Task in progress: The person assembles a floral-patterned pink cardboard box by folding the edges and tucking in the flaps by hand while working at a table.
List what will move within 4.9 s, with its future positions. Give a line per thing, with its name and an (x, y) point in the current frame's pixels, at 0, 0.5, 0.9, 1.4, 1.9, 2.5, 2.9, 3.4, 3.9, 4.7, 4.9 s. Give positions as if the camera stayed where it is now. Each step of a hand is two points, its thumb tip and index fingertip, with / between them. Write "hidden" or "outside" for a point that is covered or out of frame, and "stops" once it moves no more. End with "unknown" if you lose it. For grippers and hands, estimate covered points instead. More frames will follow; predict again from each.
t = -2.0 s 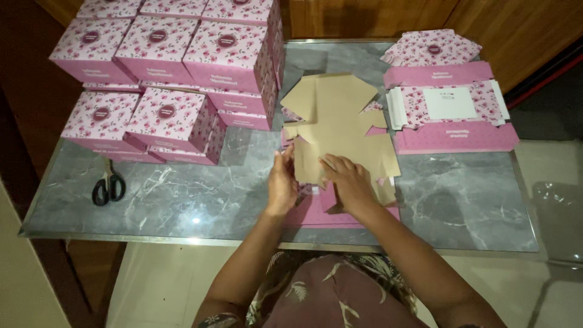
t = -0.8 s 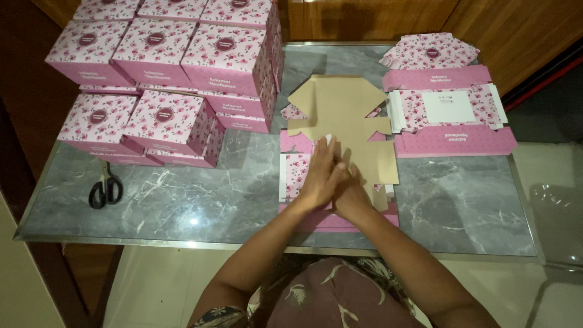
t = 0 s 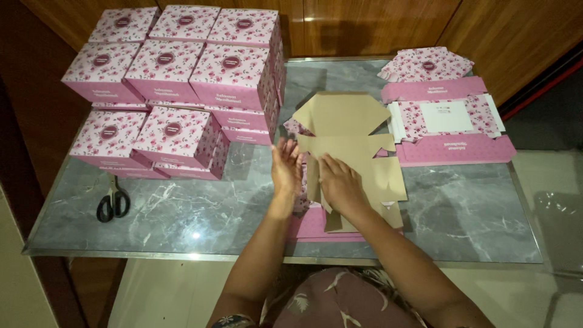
left hand: (271, 146)/(283, 137) (297, 144)/(301, 130) (324, 152)/(315, 133) (346, 180)/(351, 160) (355, 205)/(360, 177) (351, 203)/(351, 191) (347, 216)/(352, 190) (354, 210)/(356, 186) (333, 222)/(334, 200) (304, 197)/(304, 195) (305, 191)/(304, 193)
right hand: (322, 178)/(322, 157) (324, 177)/(319, 155) (325, 196)/(320, 156) (421, 181)/(427, 157) (408, 176)/(409, 159) (411, 158)/(409, 143) (405, 137)/(405, 128) (401, 144)/(400, 128) (393, 225)/(383, 211) (383, 203)/(402, 168) (379, 191)/(401, 158)

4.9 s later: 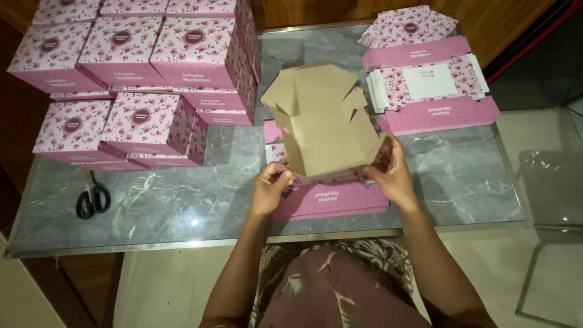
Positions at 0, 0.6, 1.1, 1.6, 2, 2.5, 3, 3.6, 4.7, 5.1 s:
pink floral cardboard box: (325, 129) (317, 140) (316, 144) (316, 142) (322, 134) (314, 145) (304, 160) (317, 162) (309, 159) (315, 167)
left hand: (289, 173)/(288, 175) (288, 196)/(282, 186) (321, 136)/(316, 139) (335, 153)/(339, 159) (336, 159)/(340, 170) (334, 172)/(339, 181) (333, 180)/(338, 192) (334, 179)/(337, 187) (308, 153)/(330, 169) (320, 168)/(327, 192)
right hand: (364, 167)/(384, 131) (361, 179)/(369, 139) (353, 182)/(352, 145) (345, 199)/(343, 172) (354, 198)/(347, 179) (356, 211)/(357, 186) (351, 202)/(349, 186) (348, 205)/(342, 191) (342, 213)/(337, 206) (350, 204)/(345, 198)

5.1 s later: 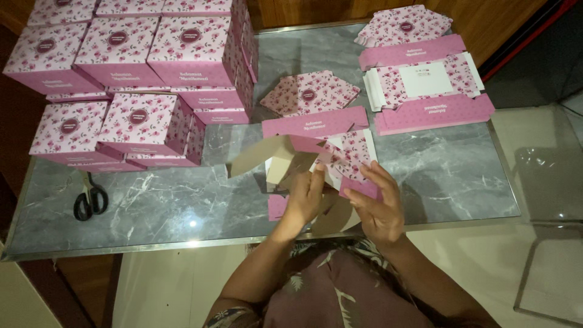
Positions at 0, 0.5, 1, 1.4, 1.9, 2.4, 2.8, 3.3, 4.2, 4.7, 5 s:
pink floral cardboard box: (314, 164) (319, 163) (331, 160) (338, 154) (330, 151) (342, 147) (339, 148) (333, 150) (325, 126) (325, 130) (322, 130)
left hand: (320, 165)/(327, 188) (324, 172)/(343, 189) (344, 188)/(347, 167) (357, 179)/(362, 159) (337, 158)/(350, 149) (338, 154)/(351, 160) (337, 154)/(341, 156) (342, 156)/(352, 151) (312, 173)/(333, 152) (308, 175)/(310, 161) (303, 172)/(305, 166)
right hand: (350, 199)/(345, 193) (356, 202)/(354, 198) (389, 202)/(387, 201) (376, 186)/(375, 187) (370, 189)/(380, 191) (368, 188)/(377, 190) (374, 180)/(381, 184) (361, 178)/(370, 177) (365, 163)/(373, 142) (363, 168)/(358, 148) (355, 164)/(350, 153)

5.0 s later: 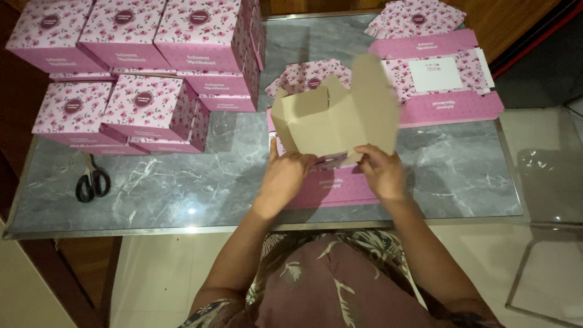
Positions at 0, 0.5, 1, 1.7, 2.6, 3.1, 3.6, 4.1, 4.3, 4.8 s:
pink floral cardboard box: (330, 123) (323, 123) (317, 123) (319, 120) (312, 117) (311, 117) (313, 118) (315, 116) (313, 116) (308, 115)
left hand: (309, 165)/(311, 159) (310, 164)/(317, 158) (313, 163)/(317, 159) (315, 159)/(314, 157) stops
right hand: (361, 159)/(356, 148) (350, 157)/(353, 145) (342, 158)/(343, 147) (341, 156)/(343, 146) (339, 152)/(339, 147) (337, 149)/(337, 142) (343, 151)/(340, 145) (337, 150)/(339, 142) (336, 148)/(337, 141) (334, 151)/(333, 142)

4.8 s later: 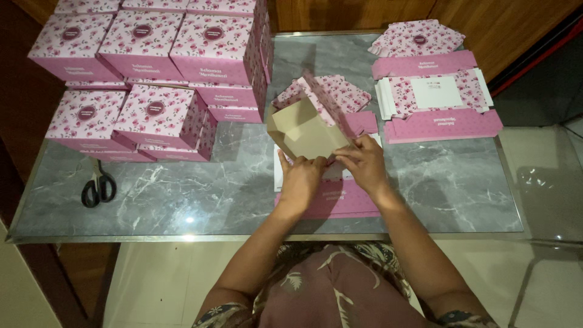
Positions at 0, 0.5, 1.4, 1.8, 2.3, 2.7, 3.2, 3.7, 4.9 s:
pink floral cardboard box: (314, 126) (311, 127) (322, 141) (321, 152) (327, 166) (332, 159) (333, 150) stops
left hand: (323, 168)/(321, 165) (320, 164)/(311, 141) (301, 175)/(297, 154) (295, 168)/(272, 149) (317, 184)/(282, 140) (316, 167)/(283, 131) (331, 174)/(326, 152) (333, 166)/(331, 143) (336, 172)/(323, 130)
right hand: (338, 161)/(337, 152) (342, 165)/(338, 153) (351, 168)/(351, 162) (364, 172)/(361, 169) (361, 165)/(357, 138) (358, 188)/(379, 136) (360, 165)/(369, 130) (350, 174)/(356, 131) (357, 144)/(355, 139)

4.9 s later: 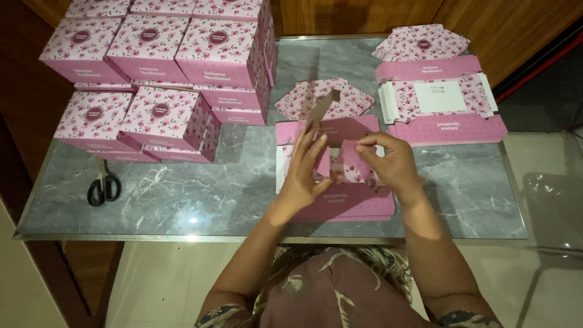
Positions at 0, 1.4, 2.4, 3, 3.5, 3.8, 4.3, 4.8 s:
pink floral cardboard box: (335, 153) (335, 158) (326, 165) (329, 165) (329, 167) (330, 167) (329, 167) (326, 162)
left hand: (338, 177)/(325, 135) (314, 164)/(306, 129) (316, 165)/(312, 164) (319, 156)/(309, 160) (321, 159)/(317, 161) (321, 161)/(317, 163) (323, 163)/(320, 163) (320, 167)/(321, 162)
right hand: (359, 149)/(357, 143) (352, 157)/(352, 152) (345, 167)/(345, 162) (352, 156)/(355, 153) (358, 156)/(361, 154) (351, 159)/(353, 158) (342, 167)/(343, 161) (346, 163)/(346, 140)

